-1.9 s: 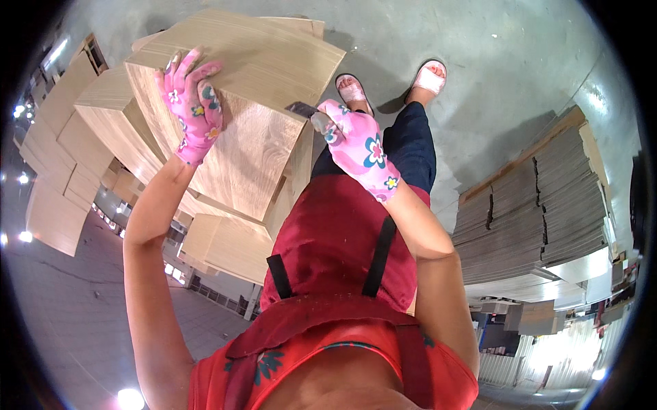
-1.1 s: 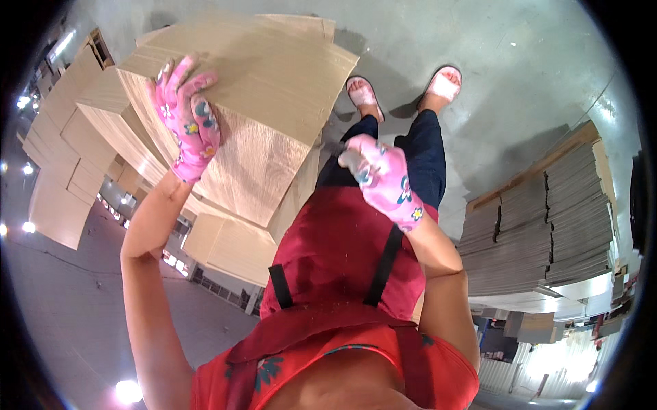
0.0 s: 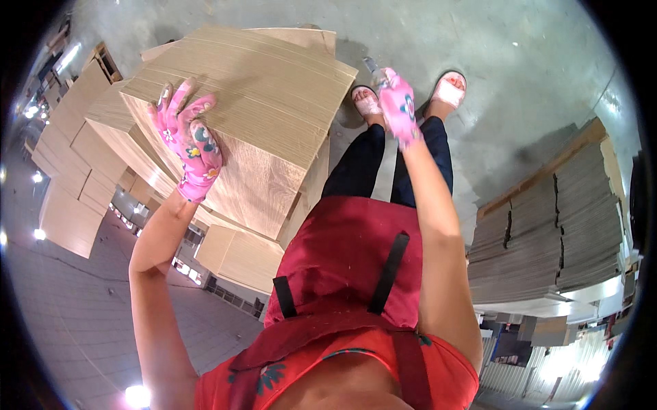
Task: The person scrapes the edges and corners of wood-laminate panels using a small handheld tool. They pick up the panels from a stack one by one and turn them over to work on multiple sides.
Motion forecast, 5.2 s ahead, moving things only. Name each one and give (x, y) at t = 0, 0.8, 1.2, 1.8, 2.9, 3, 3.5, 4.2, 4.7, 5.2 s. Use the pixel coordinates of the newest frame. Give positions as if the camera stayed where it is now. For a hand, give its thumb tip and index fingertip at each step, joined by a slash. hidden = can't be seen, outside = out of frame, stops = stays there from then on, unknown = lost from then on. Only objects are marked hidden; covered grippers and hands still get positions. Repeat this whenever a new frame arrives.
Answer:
small metal scraper knife: (375, 72) (306, 153) (351, 72) (332, 95) (360, 80) (345, 92) (358, 94) (316, 146) (313, 153) (327, 101)
left hand: (198, 122)/(208, 97) (197, 122)/(203, 92) (189, 115)/(195, 86) (193, 113)/(192, 85) (197, 110)/(203, 84) (192, 114)/(197, 89) (192, 119)/(196, 89) (197, 113)/(197, 85) (193, 113)/(202, 92) (189, 115)/(196, 90)
right hand: (378, 82)/(375, 76) (303, 165)/(306, 148) (351, 79)/(347, 78) (334, 106)/(330, 99) (353, 93)/(350, 94) (344, 101)/(338, 103) (362, 100)/(355, 97) (316, 154)/(315, 148) (318, 143)/(318, 140) (331, 109)/(325, 107)

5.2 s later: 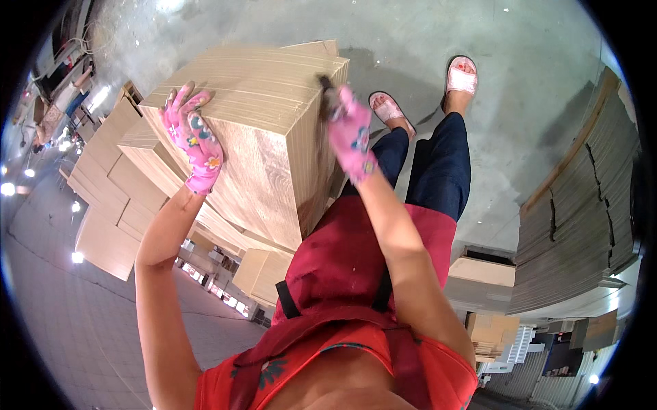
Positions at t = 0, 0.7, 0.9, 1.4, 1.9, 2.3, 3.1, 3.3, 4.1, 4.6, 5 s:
small metal scraper knife: (328, 92) (372, 63) (352, 70) (339, 118) (338, 102) (338, 92) (318, 123) (267, 219) (343, 106) (247, 234) (328, 104)
left hand: (195, 109)/(202, 90) (195, 115)/(203, 95) (199, 112)/(206, 92) (197, 113)/(208, 95) (201, 114)/(209, 97) (201, 110)/(210, 94) (204, 108)/(211, 94) (208, 107)/(216, 94) (209, 103)/(216, 91) (198, 108)/(207, 90) (200, 104)/(201, 86)
right hand: (333, 99)/(328, 99) (369, 70)/(366, 66) (363, 81)/(356, 65) (355, 128)/(338, 117) (319, 203)/(310, 194) (359, 106)/(346, 97) (333, 136)/(328, 124) (294, 219)/(283, 213) (349, 118)/(341, 109) (261, 219)/(251, 210) (328, 124)/(327, 104)

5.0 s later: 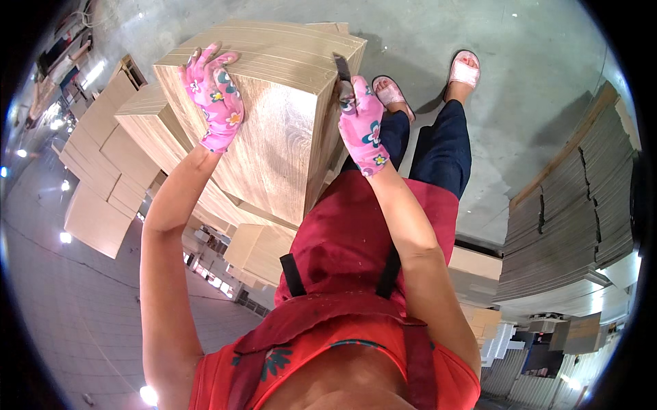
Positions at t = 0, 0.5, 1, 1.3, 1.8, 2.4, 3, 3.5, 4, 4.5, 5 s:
small metal scraper knife: (345, 79) (291, 147) (329, 84) (325, 95) (337, 79) (345, 76) (347, 71) (296, 130) (342, 74) (359, 66) (353, 80)
left hand: (221, 67)/(222, 50) (222, 67)/(225, 52) (223, 68)/(221, 51) (222, 68)/(222, 51) (221, 65)/(222, 49) (220, 66)/(224, 53) (222, 67)/(223, 51) (222, 68)/(227, 53) (221, 71)/(232, 57) (219, 78)/(226, 64) (216, 85)/(222, 65)
right hand: (343, 97)/(344, 79) (300, 158)/(288, 145) (328, 115)/(329, 100) (323, 134)/(320, 120) (339, 107)/(337, 94) (345, 98)/(345, 83) (349, 88)/(348, 81) (306, 144)/(296, 138) (356, 80)/(347, 70) (374, 72)/(365, 64) (357, 89)/(355, 88)

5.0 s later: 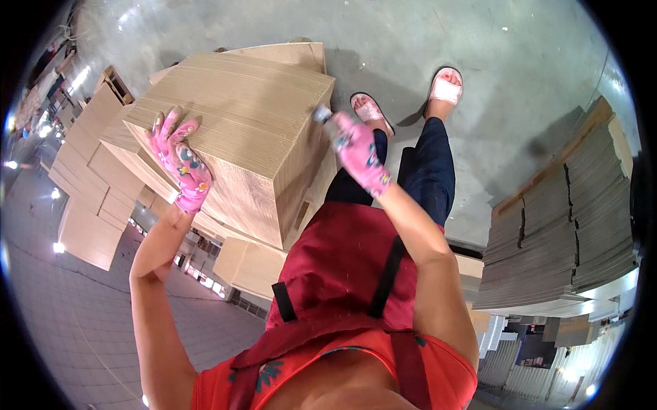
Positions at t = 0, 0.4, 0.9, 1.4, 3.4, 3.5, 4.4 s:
small metal scraper knife: (325, 118) (359, 71) (363, 82) (347, 76) (365, 73) (365, 72) (366, 78)
right hand: (329, 128)/(328, 125) (359, 73)/(353, 81) (361, 91)/(357, 91) (357, 81)/(357, 82) (372, 83)/(370, 81) (372, 83)/(368, 80) (361, 85)/(358, 92)

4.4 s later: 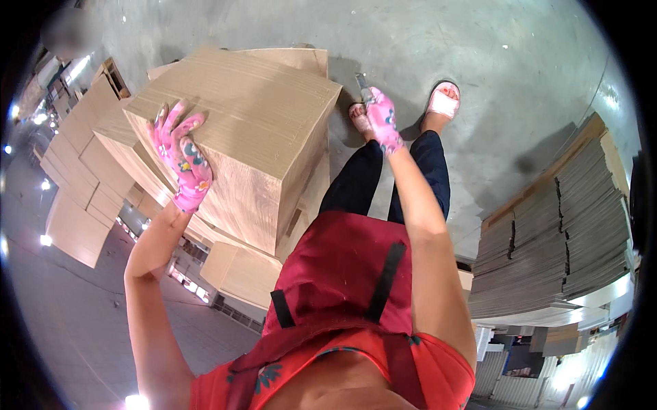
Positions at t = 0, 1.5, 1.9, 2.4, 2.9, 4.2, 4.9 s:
small metal scraper knife: (363, 88) (338, 87) (339, 89) (343, 87) (340, 90) (336, 96) (348, 94)
right hand: (358, 95)/(355, 101) (337, 96)/(332, 92) (337, 93)/(330, 92) (337, 98)/(334, 92) (341, 98)/(331, 98) (335, 104)/(336, 101) (348, 116)/(345, 109)

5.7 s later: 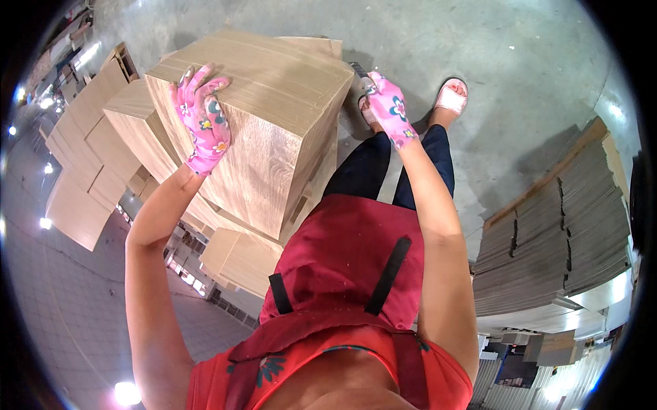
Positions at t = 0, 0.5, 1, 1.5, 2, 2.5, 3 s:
small metal scraper knife: (362, 76) (298, 195) (352, 76) (366, 96) (479, 156) (477, 133) (445, 91)
left hand: (212, 94)/(221, 79) (211, 92)/(219, 80) (210, 97)/(215, 81) (222, 93)/(224, 73) (226, 89)/(202, 65) (246, 218)/(231, 216) (228, 221)/(235, 205)
right hand: (365, 86)/(364, 81) (311, 182)/(304, 170) (354, 85)/(350, 88) (369, 100)/(362, 106) (477, 156)/(471, 160) (467, 134)/(466, 138) (437, 82)/(428, 85)

